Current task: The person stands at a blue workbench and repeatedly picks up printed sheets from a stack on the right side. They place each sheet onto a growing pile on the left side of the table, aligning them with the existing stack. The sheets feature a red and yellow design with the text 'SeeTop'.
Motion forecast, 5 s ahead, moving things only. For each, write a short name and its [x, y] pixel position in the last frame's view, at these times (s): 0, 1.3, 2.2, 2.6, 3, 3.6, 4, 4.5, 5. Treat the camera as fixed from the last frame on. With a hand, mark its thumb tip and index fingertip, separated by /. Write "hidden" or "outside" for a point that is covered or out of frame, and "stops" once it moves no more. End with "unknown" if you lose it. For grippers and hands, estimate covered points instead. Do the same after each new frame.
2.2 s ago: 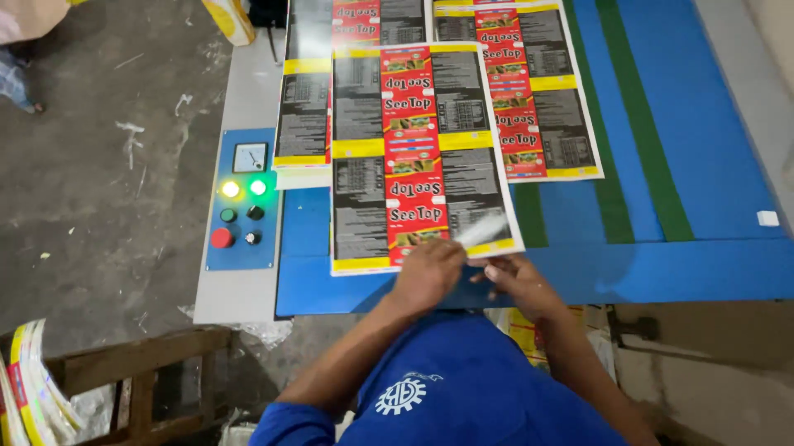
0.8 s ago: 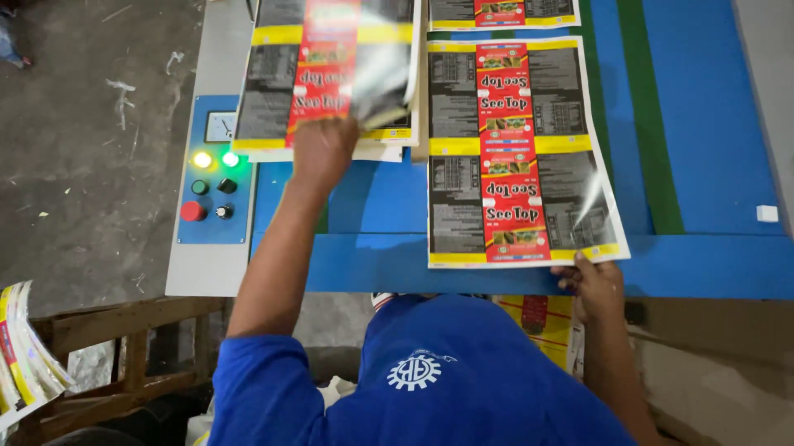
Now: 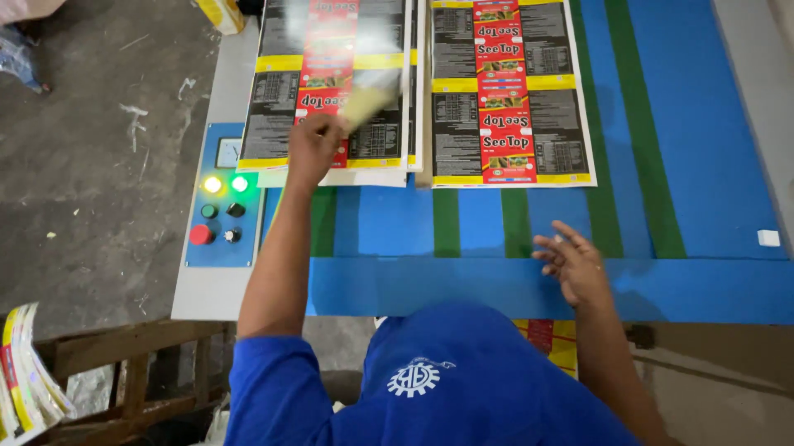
SeeTop printed sheet: [329, 64] [521, 163] [519, 62] [519, 62] [519, 62] [519, 62] hidden hidden hidden
SeeTop printed sheet: hidden [344, 71] [387, 103] [429, 126] [509, 145] [517, 148] [499, 108] [497, 26] [497, 26]
SeeTop printed sheet: hidden hidden [293, 65] [293, 65] [293, 65] [352, 71] [344, 85] [401, 132] [491, 153]
left hand: [349, 137]/[345, 142] [358, 159]/[356, 158] [445, 226]/[449, 210] [438, 203]/[431, 185] [385, 174]/[359, 137] [370, 167]/[364, 171] [375, 183]/[371, 180] [479, 254]/[476, 235] [384, 165]/[368, 134]
right hand: [557, 239]/[555, 224] [608, 279]/[603, 273] [517, 241]/[516, 225] [541, 246]/[536, 235] [612, 282]/[610, 268] [604, 284]/[602, 274] [584, 217]/[576, 214] [499, 248]/[491, 239] [589, 263]/[587, 257]

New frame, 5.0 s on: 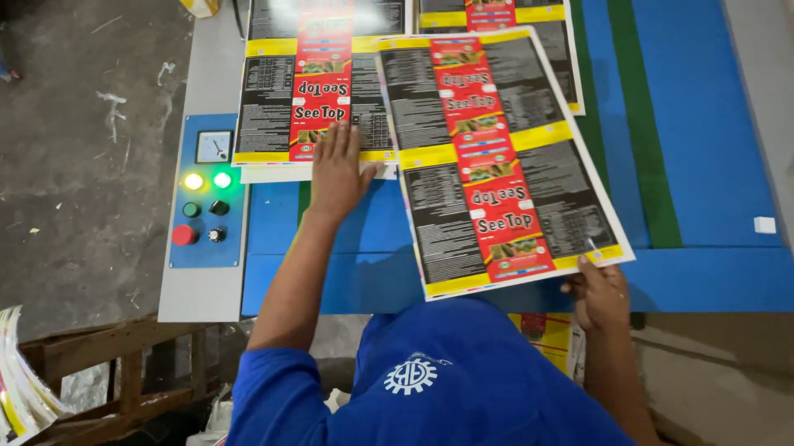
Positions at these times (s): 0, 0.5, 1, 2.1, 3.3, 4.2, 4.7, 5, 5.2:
SeeTop printed sheet: [485, 151] [531, 168] [507, 137] [536, 41] [536, 41] hidden hidden hidden hidden
SeeTop printed sheet: [324, 52] [324, 57] [337, 80] [455, 144] [498, 122] [497, 17] stops
SeeTop printed sheet: hidden hidden hidden [311, 56] [333, 83] [408, 140] [510, 151] [518, 161] [512, 159]
SeeTop printed sheet: hidden hidden hidden hidden hidden [275, 61] [275, 61] [321, 50] [320, 46]
left hand: [375, 162]/[358, 130] [359, 164]/[350, 154] [366, 171]/[362, 176] [405, 181]/[400, 170] [380, 188]/[371, 188] [459, 241]/[455, 229] [370, 171]/[357, 138] [365, 158]/[354, 150] [348, 135]/[345, 138]
right hand: [583, 258]/[580, 251] [615, 283]/[611, 279] [577, 242]/[571, 240] [561, 249]/[554, 247] [573, 223]/[568, 219] [519, 241]/[510, 238] [600, 265]/[596, 257] [609, 274]/[604, 268] [598, 273]/[594, 266]

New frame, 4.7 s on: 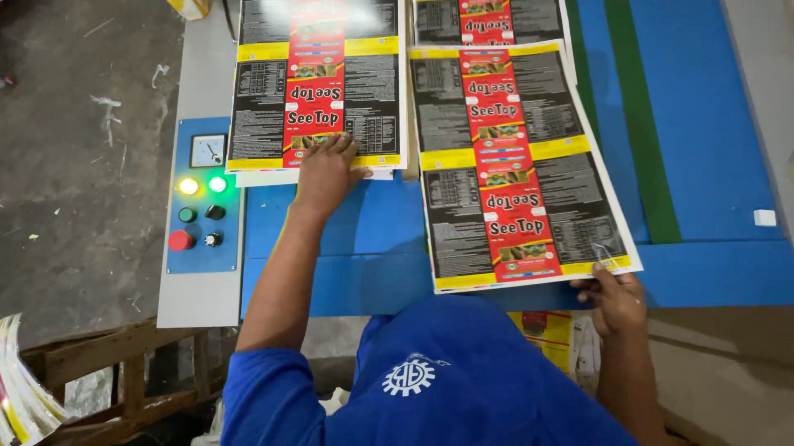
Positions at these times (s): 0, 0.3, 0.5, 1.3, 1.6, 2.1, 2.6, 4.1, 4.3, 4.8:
SeeTop printed sheet: [506, 156] [514, 166] [509, 164] [474, 81] [474, 81] [474, 81] [474, 81] [474, 81] [474, 81] hidden
SeeTop printed sheet: [316, 55] [315, 56] [314, 53] [309, 76] [333, 92] [429, 140] [512, 168] outside stops
SeeTop printed sheet: hidden hidden hidden hidden [235, 140] [235, 140] [309, 82] [424, 139] [484, 139] [509, 171]
SeeTop printed sheet: hidden hidden hidden hidden hidden hidden hidden [244, 36] [244, 36] [283, 49]
left hand: [367, 175]/[353, 142] [361, 162]/[351, 154] [344, 140]/[341, 143] [349, 168]/[338, 172] [403, 201]/[406, 180] [407, 222]/[407, 209] [336, 178]/[338, 175] [337, 166]/[338, 143] [355, 170]/[322, 124] [328, 132]/[323, 136]
right hand: [597, 265]/[593, 257] [606, 274]/[601, 268] [596, 273]/[592, 266] [560, 208]/[555, 204] [498, 235]/[491, 223] [541, 234]/[539, 229] [609, 267]/[606, 260] [538, 241]/[536, 236] [575, 259]/[574, 256] [595, 283]/[595, 280]

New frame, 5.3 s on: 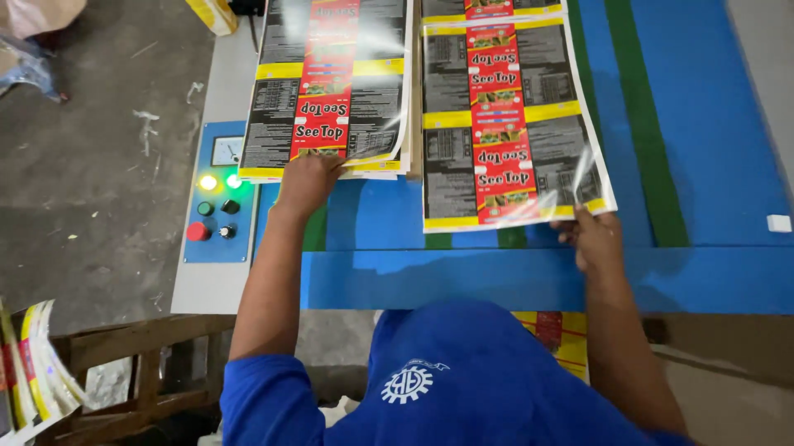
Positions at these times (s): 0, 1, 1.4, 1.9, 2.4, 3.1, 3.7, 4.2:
SeeTop printed sheet: [500, 119] outside outside outside outside outside hidden hidden
SeeTop printed sheet: [328, 72] [548, 118] [613, 96] [665, 77] [576, 86] outside stops
SeeTop printed sheet: hidden [455, 15] [455, 15] outside [387, 18] [321, 30] [437, 103] [477, 112]
SeeTop printed sheet: hidden hidden hidden hidden hidden [224, 31] [224, 31] [264, 16]
left hand: [344, 167]/[337, 167] [428, 182]/[431, 169] [369, 152]/[344, 122] [355, 101]/[356, 104] [375, 161]/[364, 156] [385, 173]/[392, 156] [344, 143]/[333, 120] [320, 147]/[321, 139]
right hand: [577, 205]/[570, 199] [553, 231]/[537, 229] [562, 240]/[546, 242] [583, 257]/[569, 255] [597, 225]/[593, 218] [504, 210]/[503, 195] [562, 213]/[559, 209] [585, 232]/[582, 232]

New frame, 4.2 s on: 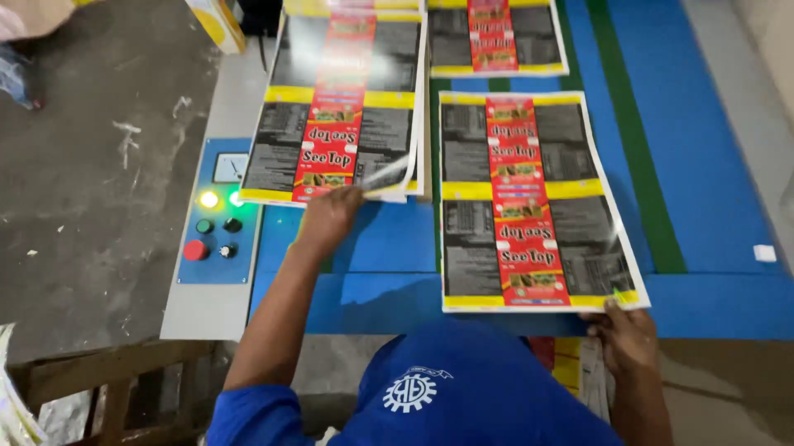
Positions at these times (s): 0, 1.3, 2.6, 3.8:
SeeTop printed sheet: [520, 192] [530, 73] [530, 73] hidden
SeeTop printed sheet: [337, 99] [418, 167] [521, 147] [536, 43]
SeeTop printed sheet: hidden [309, 118] [369, 128] [516, 182]
left hand: [358, 209]/[359, 201] [466, 276]/[464, 251] [379, 211]/[378, 205] [386, 229]/[360, 187]
right hand: [609, 304]/[604, 303] [497, 260]/[489, 251] [583, 230]/[575, 228] [614, 295]/[611, 283]

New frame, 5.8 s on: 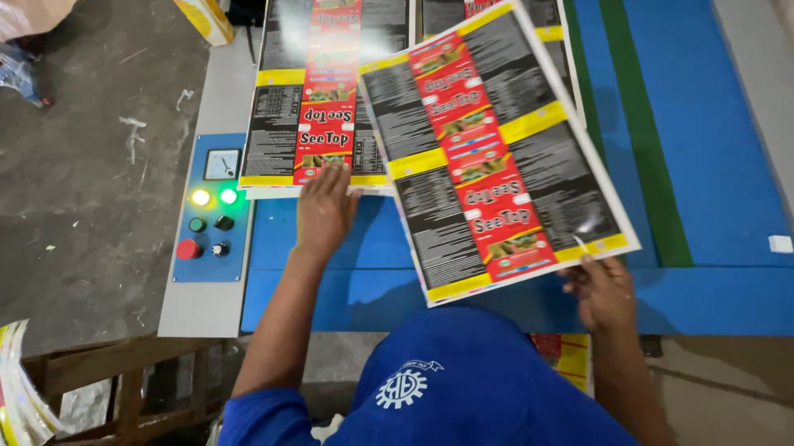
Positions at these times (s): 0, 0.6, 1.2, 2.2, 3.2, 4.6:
SeeTop printed sheet: [478, 149] [534, 170] [505, 127] [490, 26] [490, 26] hidden
SeeTop printed sheet: [328, 77] [328, 82] [333, 83] [334, 76] [521, 160] [479, 15]
SeeTop printed sheet: hidden hidden hidden [368, 157] [330, 85] [492, 154]
left hand: [359, 194]/[349, 169] [345, 189]/[339, 173] [335, 173]/[329, 178] [309, 140]/[307, 151] [340, 192]/[338, 187] [371, 200]/[344, 161]
right hand: [585, 258]/[580, 250] [626, 289]/[623, 279] [573, 226]/[569, 220] [505, 238]/[499, 220] [602, 268]/[601, 258] [586, 266]/[581, 258]

